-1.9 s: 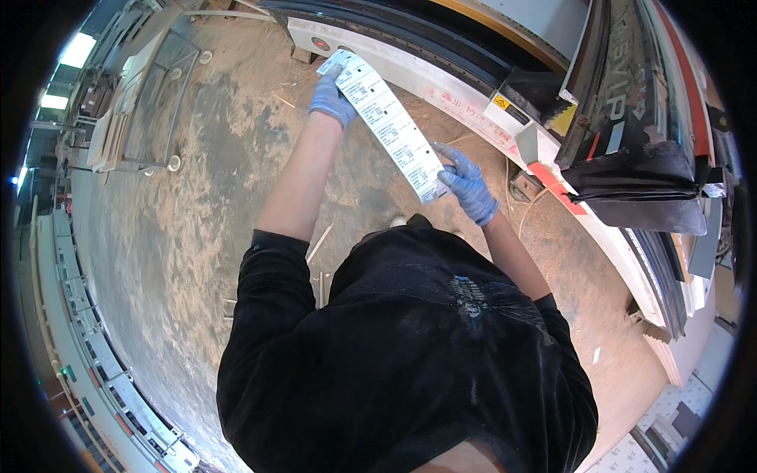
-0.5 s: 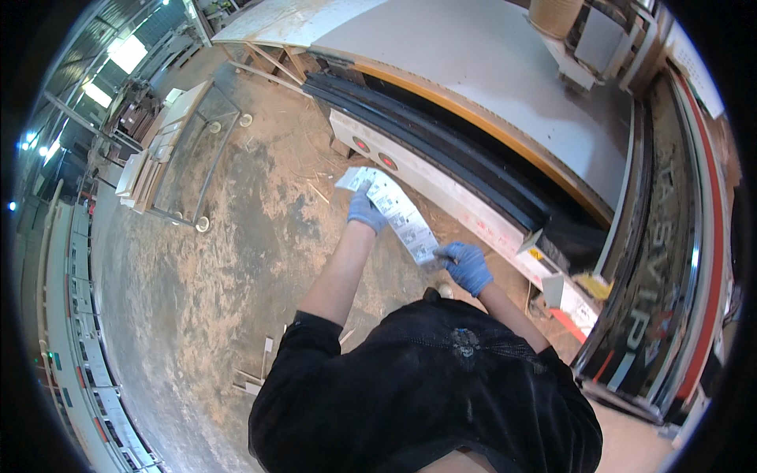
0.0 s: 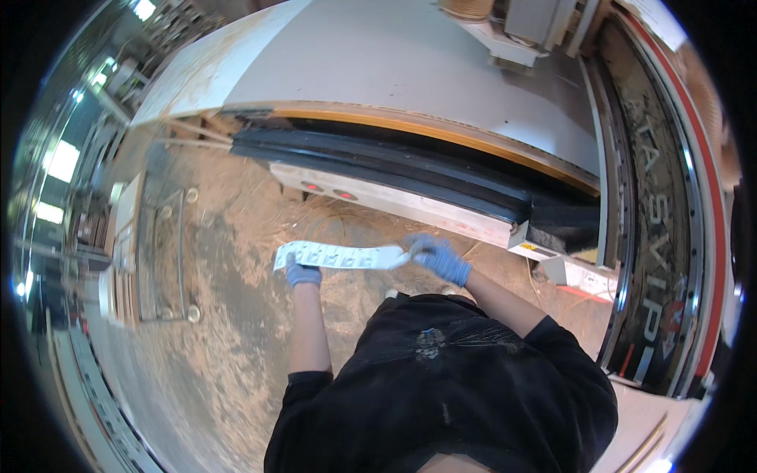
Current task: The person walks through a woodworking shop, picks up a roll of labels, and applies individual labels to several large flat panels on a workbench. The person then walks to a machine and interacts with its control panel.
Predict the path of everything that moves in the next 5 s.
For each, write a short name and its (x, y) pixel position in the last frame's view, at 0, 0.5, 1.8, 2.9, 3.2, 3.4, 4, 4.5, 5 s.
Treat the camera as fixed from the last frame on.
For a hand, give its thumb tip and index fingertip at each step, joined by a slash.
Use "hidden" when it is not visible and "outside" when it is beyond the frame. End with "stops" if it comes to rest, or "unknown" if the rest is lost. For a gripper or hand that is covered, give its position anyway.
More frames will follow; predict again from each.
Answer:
long white label backing strip: (337, 257) (319, 240) (436, 248) (578, 438) (613, 414) (623, 397) (659, 331) (673, 251) (660, 201)
small white printed label: (400, 257) (492, 129) hidden hidden hidden hidden hidden hidden hidden
small white printed label: hidden hidden (434, 245) (588, 431) (622, 409) (632, 392) (673, 334) (681, 291) (686, 232)
left hand: (288, 251)/(295, 242) (303, 232)/(313, 228) (422, 270)/(431, 260) (585, 438)/(590, 434) (622, 413)/(622, 411) (636, 392)/(632, 394) (666, 319)/(666, 316) (681, 233)/(681, 229) (663, 182)/(662, 181)
right hand: (418, 255)/(417, 252) (495, 127)/(501, 124) (449, 300)/(454, 290) (590, 443)/(591, 441) (624, 420)/(624, 419) (637, 402)/(635, 401) (675, 344)/(674, 341) (685, 300)/(683, 296) (690, 239)/(689, 235)

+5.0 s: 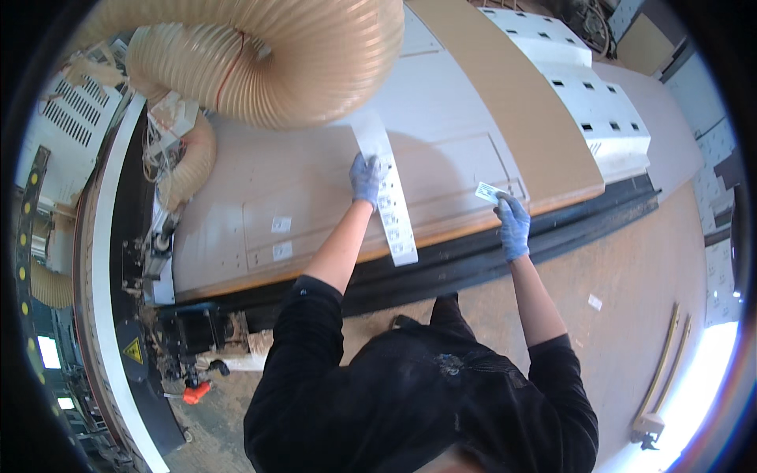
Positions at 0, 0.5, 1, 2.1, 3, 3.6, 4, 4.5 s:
long white label backing strip: (388, 192) (381, 216) hidden (380, 292) (379, 277) (389, 264) (392, 239) (385, 220)
small white printed label: (488, 193) (398, 45) (391, 56) stops
left hand: (376, 158)/(376, 156) (376, 167)/(369, 171) (372, 176)/(368, 176) (378, 296)/(371, 281) (362, 265)/(355, 255) (365, 250)/(359, 240) (426, 268)/(403, 246) (411, 267)/(392, 250)
right hand: (501, 201)/(497, 194) (399, 49)/(399, 44) (376, 74)/(380, 61) (420, 313)/(406, 306) (436, 293)/(422, 274) (435, 279)/(416, 263) (427, 255)/(415, 244) (406, 209)/(406, 209)

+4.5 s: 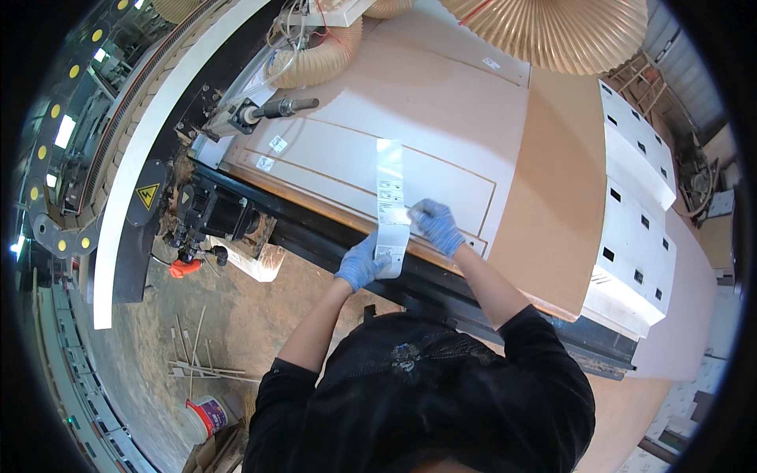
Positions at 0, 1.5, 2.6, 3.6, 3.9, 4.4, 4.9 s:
long white label backing strip: (392, 208) (341, 244) (305, 209) (285, 202) (251, 221) (239, 240) (238, 251)
small white printed label: (400, 215) (492, 136) stops
small white printed label: hidden (342, 247) (330, 184) (400, 116) stops
small white printed label: hidden hidden hidden hidden (269, 243) (256, 263) (255, 273)
left hand: (385, 259)/(380, 235) (336, 244)/(336, 229) (298, 201)/(295, 199) (281, 193)/(277, 184) (245, 203)/(241, 194) (233, 224)/(229, 215) (230, 235)/(227, 228)
right hand: (414, 211)/(414, 211) (354, 250)/(345, 236) (339, 179)/(339, 178) (304, 195)/(304, 202) (268, 226)/(270, 234) (255, 258)/(248, 242) (256, 266)/(252, 262)

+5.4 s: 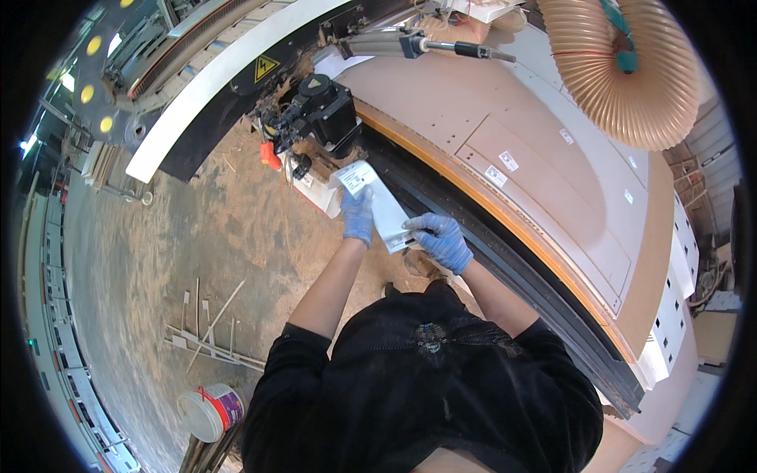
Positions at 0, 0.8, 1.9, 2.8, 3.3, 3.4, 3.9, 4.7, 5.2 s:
long white label backing strip: (381, 206) (361, 238) (397, 189) (491, 246) (512, 269) (509, 270) (542, 252) (528, 189) (523, 230)
small white printed label: (400, 240) (468, 87) (496, 87) stops
small white printed label: hidden hidden hidden (496, 225) (521, 237) (516, 235) (555, 223) (594, 106) hidden
left hand: (369, 189)/(358, 179) (363, 238)/(354, 233) (403, 190)/(391, 169) (473, 298)/(460, 268) (495, 307)/(486, 276) (497, 303)/(487, 272) (532, 270)/(529, 248) (526, 220)/(523, 212) (524, 210)/(520, 201)
right hand: (417, 236)/(408, 228) (478, 74)/(480, 75) (420, 180)/(412, 166) (523, 222)/(530, 184) (543, 262)/(543, 232) (535, 264)/(533, 238) (569, 227)/(568, 218) (590, 106)/(591, 105) (566, 118)/(576, 111)

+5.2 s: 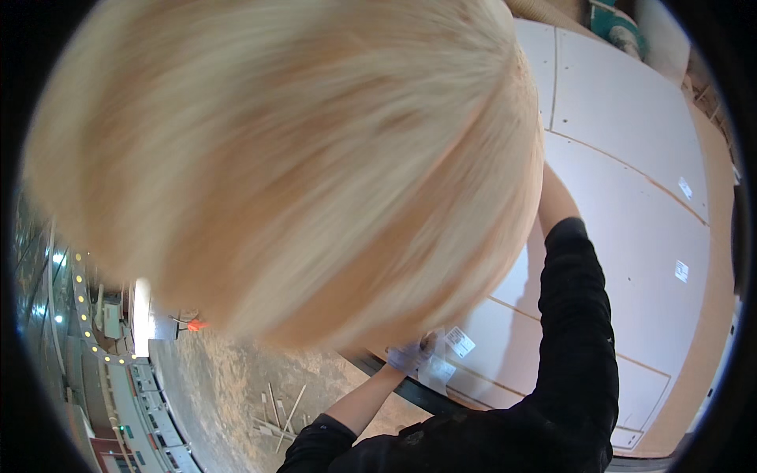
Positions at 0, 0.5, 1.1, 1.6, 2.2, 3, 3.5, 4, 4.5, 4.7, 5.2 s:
long white label backing strip: (433, 364) (333, 397) (234, 469) (214, 439) (187, 398) (174, 323) (181, 275) (185, 211) (210, 186) stops
small white printed label: hidden hidden hidden hidden (202, 393) (185, 325) (190, 274) (234, 194) (257, 133) (267, 108) (272, 102)
left hand: (435, 337)/(431, 325) (329, 398)/(316, 373) outside/(247, 471) (223, 445)/(219, 437) (189, 402)/(187, 396) (173, 322)/(176, 319) (178, 274)/(181, 272) (183, 211)/(186, 208) (211, 179)/(212, 177) stops
right hand: (494, 146)/(512, 119) (432, 364)/(435, 346) outside/(237, 467) (206, 435)/(201, 428) (189, 396)/(186, 392) (174, 323)/(175, 322) (178, 272)/(178, 271) (211, 196)/(213, 194) (236, 134)/(239, 132) (245, 111)/(248, 108) (249, 105)/(254, 96)

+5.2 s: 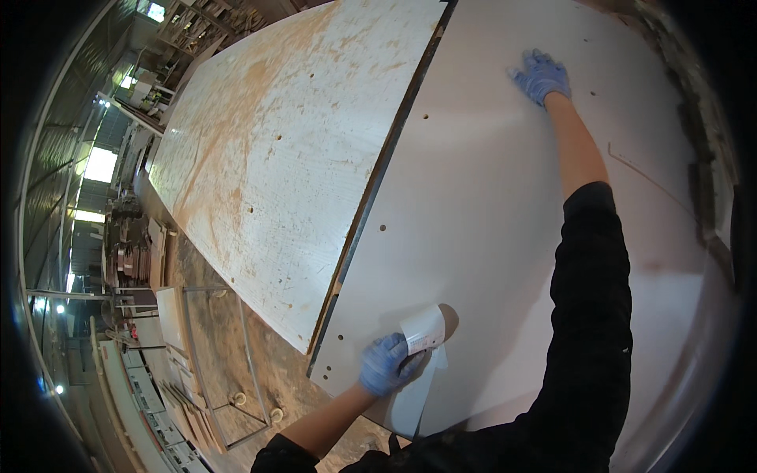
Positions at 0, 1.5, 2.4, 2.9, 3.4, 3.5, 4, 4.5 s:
long white label backing strip: (420, 355) (372, 472) (458, 418) (453, 380) (458, 373) (453, 383) (444, 417) outside
small white printed label: (518, 76) (538, 44) (538, 44) (538, 44) hidden hidden hidden hidden
small white printed label: hidden outside (542, 462) (693, 173) (691, 159) (691, 159) hidden hidden
left hand: (420, 354)/(416, 340) outside/(353, 462) (457, 403)/(461, 385) (453, 392)/(458, 377) (453, 401)/(460, 386) (452, 397)/(461, 376) (442, 417)/(452, 402) outside
right hand: (518, 70)/(532, 50) outside/(391, 466) (552, 424)/(557, 415) (691, 170)/(695, 168) (656, 170)/(662, 164) (649, 218)/(650, 207) outside outside

